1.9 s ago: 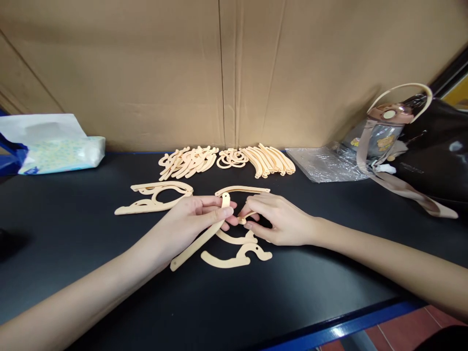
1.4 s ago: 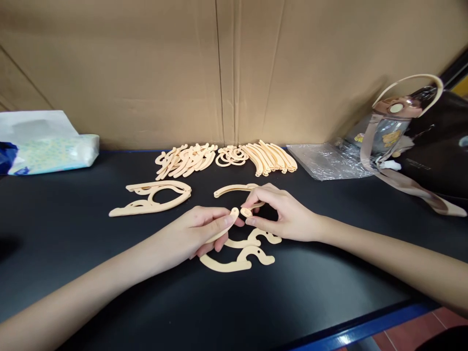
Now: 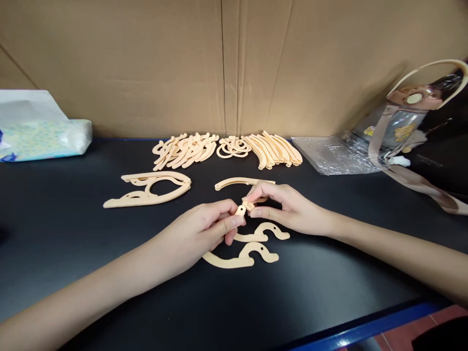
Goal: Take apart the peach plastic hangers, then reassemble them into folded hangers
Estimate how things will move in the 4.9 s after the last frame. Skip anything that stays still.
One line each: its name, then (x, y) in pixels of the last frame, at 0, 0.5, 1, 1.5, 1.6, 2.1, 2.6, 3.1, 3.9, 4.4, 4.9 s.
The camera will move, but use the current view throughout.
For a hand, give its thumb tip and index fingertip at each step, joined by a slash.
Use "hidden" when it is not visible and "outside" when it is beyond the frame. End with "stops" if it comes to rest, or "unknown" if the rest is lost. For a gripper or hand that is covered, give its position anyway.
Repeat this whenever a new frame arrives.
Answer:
peach plastic hanger arm: (238, 214) (238, 211) (239, 217) (240, 222) (241, 223) (220, 241) (197, 227) (188, 217) (196, 236) (194, 243) (199, 246)
peach plastic hanger hook: (256, 201) (250, 198) (247, 191) (253, 183) (254, 181) (252, 177) (224, 164) (206, 152) (233, 171) (238, 181) (237, 175)
peach plastic hanger arm: (244, 180) (244, 180) (244, 180) (244, 180) (244, 180) (244, 180) (244, 180) (254, 183) (262, 204) (264, 209) (265, 211)
left hand: (247, 216)/(232, 238) (247, 214)/(238, 232) (248, 218)/(230, 238) (248, 221)/(236, 238) (250, 222)/(240, 236) (253, 219)/(249, 223) (231, 197)/(229, 201) (217, 178)/(220, 170) (233, 200)/(244, 199) (237, 206)/(249, 211) (242, 212)/(250, 213)
right hand: (248, 215)/(249, 213) (249, 207)/(248, 206) (247, 219)/(246, 216) (252, 222)/(250, 223) (251, 221)/(252, 224) (251, 218)/(234, 205) (262, 183)/(258, 175) (268, 175)/(270, 188) (265, 182)/(290, 198) (268, 184)/(292, 200) (264, 185)/(294, 197)

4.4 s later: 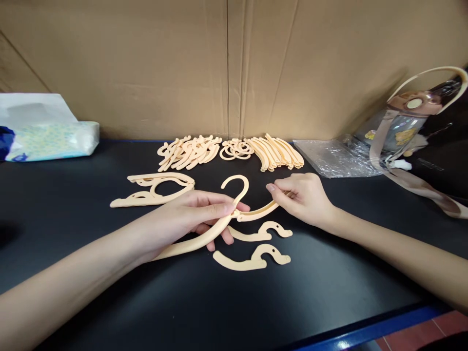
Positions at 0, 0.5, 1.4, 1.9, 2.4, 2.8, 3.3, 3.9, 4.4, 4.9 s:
peach plastic hanger arm: (199, 242) (204, 244) (214, 225) (229, 193) (230, 201) (232, 207) (237, 212) (253, 197) (232, 211) (228, 211)
peach plastic hanger hook: (242, 181) (241, 176) (236, 169) (246, 132) (250, 163) (253, 169) stops
peach plastic hanger arm: (266, 210) (268, 212) (265, 208) (276, 172) (275, 191) (279, 195) (275, 195) (275, 195) (284, 192) (311, 195)
peach notched hanger end piece: (260, 234) (260, 234) (260, 234) (260, 234) (260, 234) (260, 234) (260, 234) (262, 228) (203, 215) (195, 218)
left hand: (241, 206)/(252, 212) (245, 212)/(253, 213) (240, 206)/(244, 205) (229, 196)/(237, 194) (233, 203)/(234, 205) (230, 210)/(235, 208) (235, 216)/(241, 209) (261, 249)/(263, 215) (198, 218)/(188, 234) (212, 231)/(182, 230)
right hand: (270, 186)/(294, 201) (266, 186)/(296, 198) (261, 187)/(290, 206) (278, 163)/(291, 176) (274, 195)/(286, 193) (276, 201)/(290, 197) (285, 250)/(291, 232) (263, 222)/(273, 230) (269, 199)/(280, 220) (255, 205)/(251, 206)

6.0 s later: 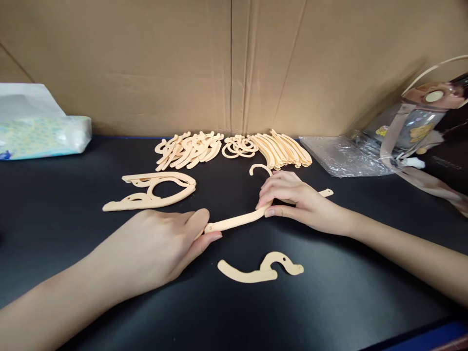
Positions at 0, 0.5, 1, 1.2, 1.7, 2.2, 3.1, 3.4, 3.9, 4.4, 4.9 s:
peach plastic hanger arm: (237, 221) (237, 225) (237, 228) (237, 230) (238, 224) (242, 240) (238, 225) (241, 222) (240, 224) (227, 224) (238, 198)
peach plastic hanger hook: (263, 167) (262, 169) (262, 172) (262, 173) (264, 172) (261, 175) (262, 174) (266, 177) (265, 185) (249, 209) (261, 210)
peach plastic hanger arm: (320, 194) (320, 194) (320, 194) (320, 194) (321, 193) (291, 202) (285, 204) (287, 207) (289, 212) (283, 234) (269, 248)
peach notched hanger end piece: (203, 231) (202, 238) (202, 242) (202, 243) (195, 238) (208, 197) hidden hidden (218, 211) (225, 202) (251, 193)
left hand: (213, 233)/(189, 245) (214, 241)/(186, 248) (214, 240)/(190, 245) (215, 239)/(191, 244) (214, 235)/(190, 243) (210, 250)/(226, 253) (212, 236)/(236, 227) (206, 229)/(236, 226) (220, 239)/(229, 229) (222, 242)/(235, 233) (227, 252)/(249, 241)
right hand: (263, 215)/(261, 214) (262, 217)/(259, 218) (262, 220)/(259, 220) (262, 220)/(259, 221) (262, 219)/(260, 218) (265, 224)/(259, 213) (260, 220)/(256, 199) (259, 220)/(258, 201) (264, 221)/(270, 216) (267, 266)/(255, 251) (273, 307)/(258, 260)

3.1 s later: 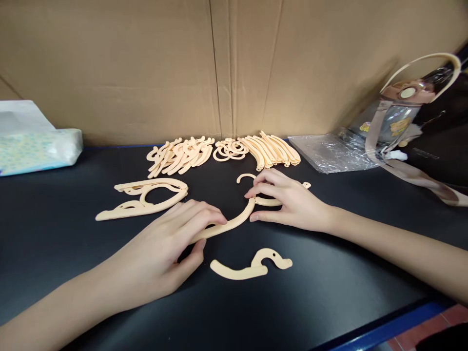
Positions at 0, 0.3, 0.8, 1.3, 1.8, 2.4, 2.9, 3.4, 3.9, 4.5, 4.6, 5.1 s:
peach plastic hanger arm: (228, 226) (232, 223) (230, 225) (216, 226) (226, 200) (214, 208) (210, 209) (214, 205) (212, 203) (210, 200) stops
peach plastic hanger hook: (249, 175) (253, 179) (252, 186) (237, 209) (248, 209) (222, 224) (190, 234) (230, 215) stops
peach plastic hanger arm: (275, 203) (277, 206) (279, 212) (272, 233) (259, 247) (225, 248) (251, 240) (256, 257) (249, 254) (252, 251) stops
peach notched hanger end piece: hidden hidden (209, 214) (215, 205) (239, 195) (224, 212) (229, 210) (229, 203) (228, 200) (225, 198) (224, 197) (221, 195)
peach notched hanger end piece: (254, 268) (254, 268) (254, 268) (254, 268) (254, 268) (305, 258) (303, 236) (293, 223) (292, 242) (294, 252) stops
left hand: (203, 239)/(226, 228) (197, 232)/(226, 227) (211, 241)/(220, 230) (212, 243)/(226, 234) (218, 253)/(239, 241) (213, 237)/(204, 233) (254, 242)/(252, 245) (258, 264)/(265, 265) (257, 263)/(262, 250) (259, 258)/(268, 241) stops
right hand: (250, 220)/(246, 200) (250, 220)/(249, 202) (253, 220)/(260, 216) (256, 263)/(246, 250) (262, 301)/(248, 258) (287, 231)/(284, 247) (294, 228)/(297, 233) (291, 230)/(293, 230) (280, 240)/(308, 248) (277, 241)/(312, 255) (278, 239)/(309, 257) (276, 234)/(309, 259)

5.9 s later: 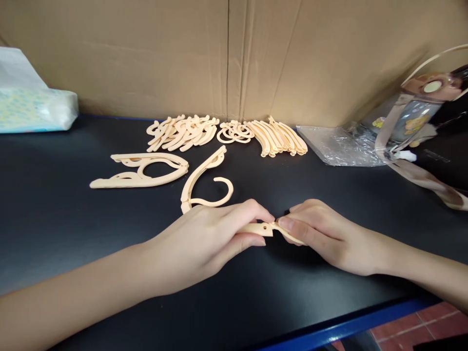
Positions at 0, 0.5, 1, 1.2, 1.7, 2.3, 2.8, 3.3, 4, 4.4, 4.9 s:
peach plastic hanger arm: (199, 171) (196, 170) (200, 171) (202, 170) (206, 159) (220, 166) (222, 173) (217, 194) (249, 214) (246, 234) (259, 236)
peach plastic hanger hook: (228, 193) (229, 194) (234, 196) (235, 185) (239, 191) (233, 193) (240, 194) (245, 195) (265, 193) (254, 204) (261, 201)
peach plastic hanger arm: (252, 228) (251, 229) (258, 235) (262, 231) (247, 241) (255, 243) (259, 249) (264, 230) (269, 191) (262, 195) (276, 190)
peach notched hanger end piece: (213, 164) (209, 163) (213, 165) (214, 164) (212, 160) (223, 166) (232, 171) (228, 177) (246, 201) (236, 220) (244, 222)
peach notched hanger end piece: (294, 240) (291, 240) (288, 246) (295, 239) (290, 222) (268, 219) (271, 224) (266, 222) (262, 189) (244, 202) hidden
left hand: (261, 238)/(267, 227) (261, 237)/(265, 232) (262, 241)/(265, 238) (264, 241)/(272, 229) (235, 198)/(241, 183) (233, 198)/(239, 185) (241, 205)/(238, 182) (217, 189)/(238, 184) (238, 209)/(263, 189) (252, 240)/(257, 187) (258, 238)/(270, 193)
right hand: (277, 220)/(306, 246) (276, 225)/(308, 246) (275, 233)/(296, 250) (277, 227)/(290, 237) (289, 239)/(283, 242) (298, 226)/(280, 241) (289, 256)/(275, 235) (299, 226)/(270, 222) (284, 202)/(273, 194) (281, 226)/(265, 194) (271, 210)/(251, 209)

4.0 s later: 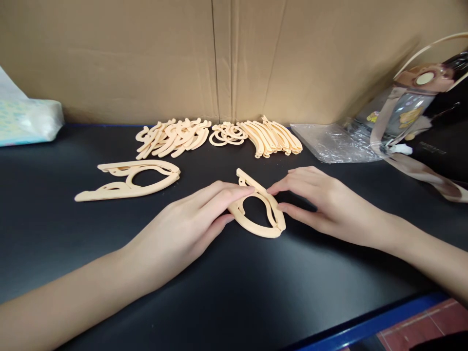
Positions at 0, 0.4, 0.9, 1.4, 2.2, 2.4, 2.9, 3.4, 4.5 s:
peach plastic hanger arm: (244, 220) (241, 243) (254, 245) (255, 246) (255, 246) (255, 246) (254, 245) (245, 236) (129, 186)
peach plastic hanger hook: (260, 198) (248, 210) (255, 208) (255, 206) (255, 206) (254, 206) (253, 205) (244, 198) (135, 165)
peach plastic hanger arm: (264, 195) (256, 200) (270, 195) (271, 194) (271, 194) (271, 194) (269, 194) (258, 186) (140, 157)
peach notched hanger end piece: (241, 207) (230, 229) (238, 231) (238, 229) (237, 230) (237, 230) (236, 228) (229, 222) (112, 177)
peach notched hanger end piece: (256, 194) (237, 209) hidden hidden hidden hidden hidden (269, 199) (119, 164)
left hand: (232, 216)/(257, 195) (248, 248)/(251, 192) (253, 246)/(264, 198) (253, 246)/(260, 196) (252, 244)/(259, 195) (252, 244)/(258, 195) (248, 235)/(255, 192) (242, 225)/(248, 184) (129, 183)/(135, 155)
right hand: (280, 206)/(268, 198) (276, 233)/(260, 199) (264, 217)/(245, 216) (265, 214)/(244, 214) (269, 214)/(243, 206) (268, 215)/(242, 207) (271, 218)/(243, 212) (279, 192)/(252, 193) (281, 184)/(262, 186)

